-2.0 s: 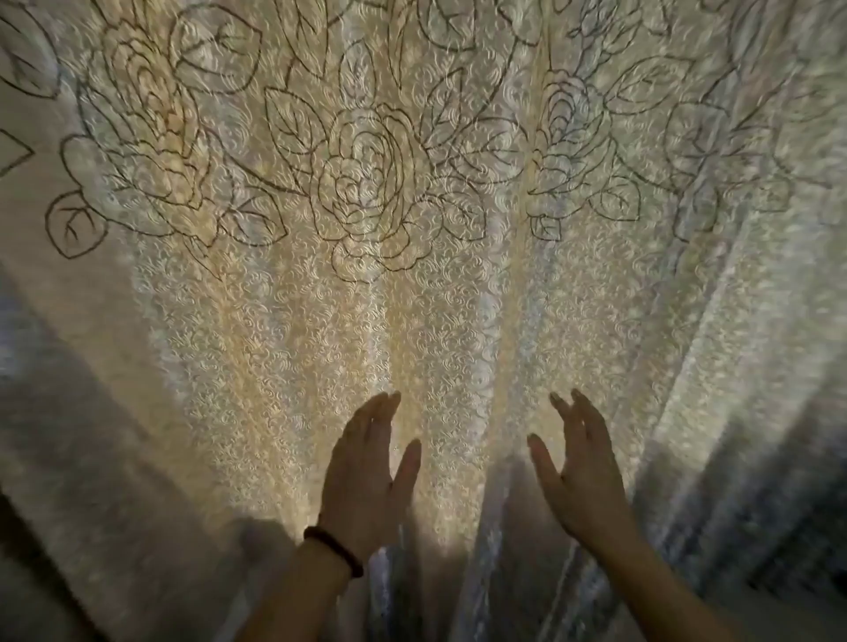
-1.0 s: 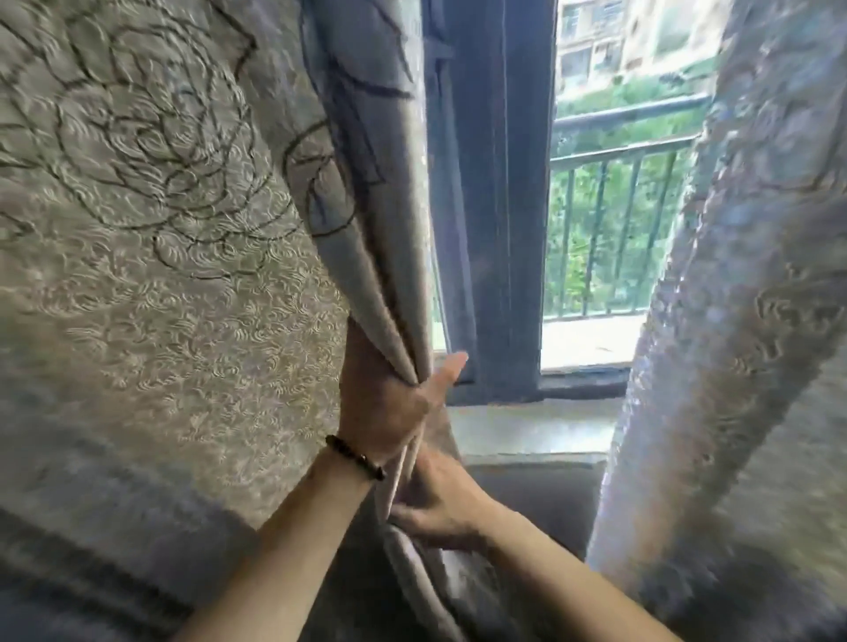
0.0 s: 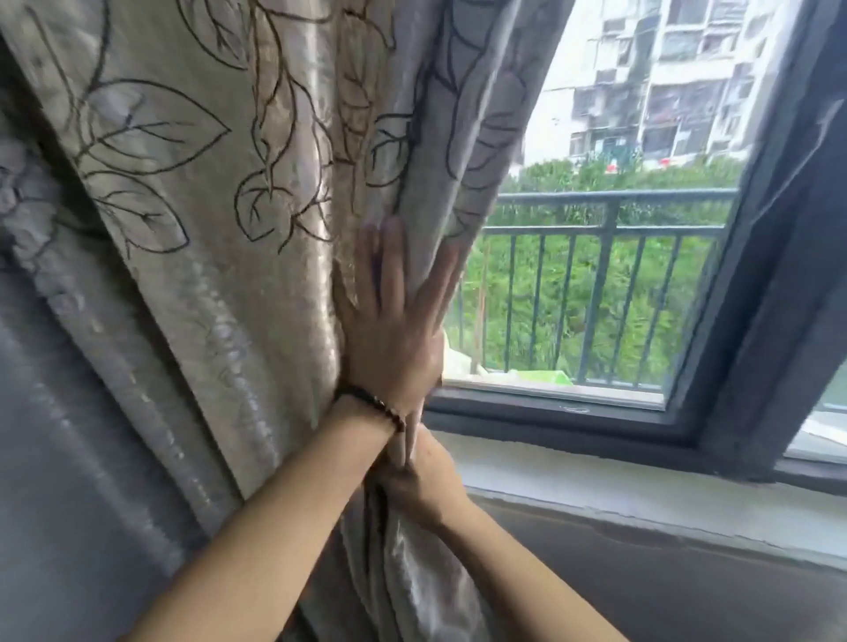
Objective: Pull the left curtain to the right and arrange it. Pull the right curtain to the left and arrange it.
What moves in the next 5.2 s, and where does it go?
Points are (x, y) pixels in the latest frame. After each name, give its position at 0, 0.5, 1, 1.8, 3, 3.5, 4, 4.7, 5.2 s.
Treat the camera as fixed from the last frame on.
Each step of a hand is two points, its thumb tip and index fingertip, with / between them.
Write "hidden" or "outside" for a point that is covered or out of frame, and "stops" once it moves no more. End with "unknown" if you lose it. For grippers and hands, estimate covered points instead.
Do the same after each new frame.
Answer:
silver rose-patterned curtain: (298, 291) (171, 295) (70, 316) outside outside (44, 326) (164, 375) outside hidden
left hand: (438, 311)/(441, 237) (260, 294)/(237, 238) (129, 294)/(101, 227) (31, 317)/(21, 256) outside (104, 358)/(82, 307) (254, 543)/(266, 496) outside outside
right hand: (383, 460)/(379, 438) (328, 464)/(307, 383) (180, 449)/(169, 380) outside/(64, 378) (113, 387)/(94, 322) (128, 442)/(162, 391) (386, 602)/(416, 568) outside outside

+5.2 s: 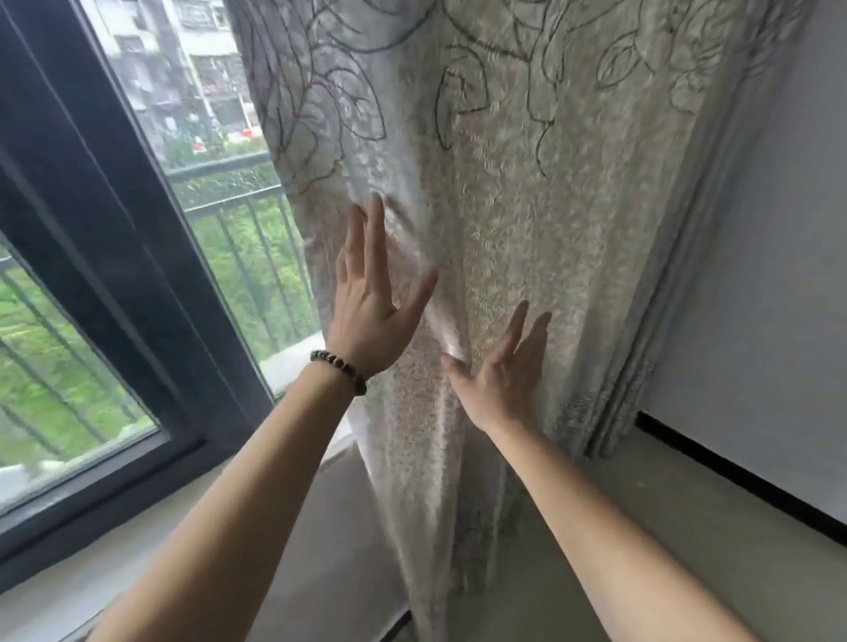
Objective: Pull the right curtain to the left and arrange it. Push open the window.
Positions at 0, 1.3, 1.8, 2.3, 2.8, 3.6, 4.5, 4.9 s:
silver rose-patterned curtain: (496, 252) (686, 166) (689, 157) (744, 142) (712, 129) (683, 136) (670, 191) (580, 248)
left hand: (431, 267)/(371, 198) (717, 92)/(700, 69) (730, 74)/(708, 58) (758, 67)/(752, 42) (765, 63)/(756, 67) outside (740, 125)/(734, 106) (712, 305)/(704, 289)
right hand: (441, 355)/(523, 305) (677, 198)/(712, 167) (684, 172)/(736, 146) (721, 168)/(754, 138) (719, 139)/(780, 105) (712, 148)/(747, 108) (747, 188)/(762, 162) (794, 299)/(784, 290)

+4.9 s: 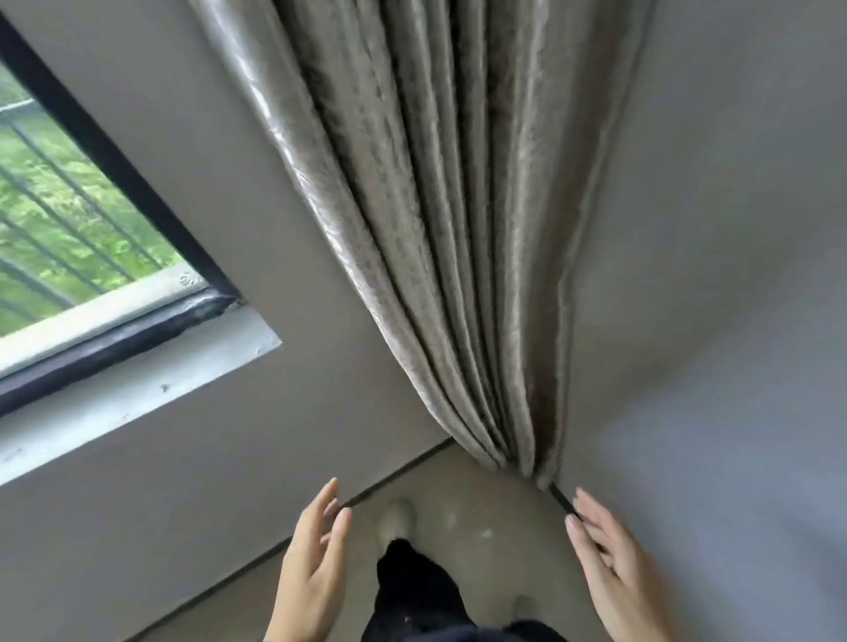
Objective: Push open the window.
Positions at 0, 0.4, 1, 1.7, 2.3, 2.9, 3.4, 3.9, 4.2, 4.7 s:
left hand: (350, 517)/(349, 483) outside outside outside outside outside outside unknown
right hand: (562, 528)/(563, 496) (400, 587)/(394, 542) outside outside outside unknown

